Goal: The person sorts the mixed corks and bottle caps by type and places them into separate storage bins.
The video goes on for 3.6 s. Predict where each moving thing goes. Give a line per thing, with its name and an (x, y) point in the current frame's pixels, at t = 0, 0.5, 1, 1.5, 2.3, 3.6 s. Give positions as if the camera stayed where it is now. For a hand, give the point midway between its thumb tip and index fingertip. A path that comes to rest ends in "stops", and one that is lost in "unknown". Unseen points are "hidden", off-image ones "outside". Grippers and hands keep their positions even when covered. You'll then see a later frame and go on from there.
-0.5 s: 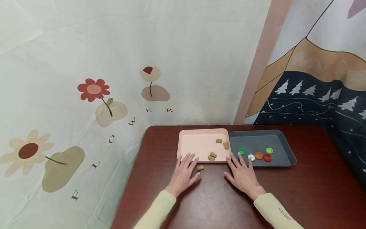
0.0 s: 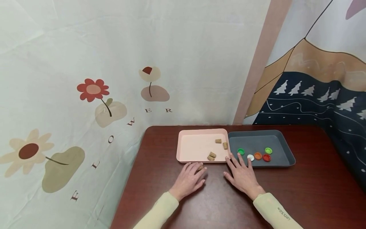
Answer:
brown cork: (200, 168) (200, 168) (200, 168) (199, 169) (193, 156) (199, 150)
left hand: (201, 175) (199, 172) (196, 171) (194, 171) (189, 158) (195, 150)

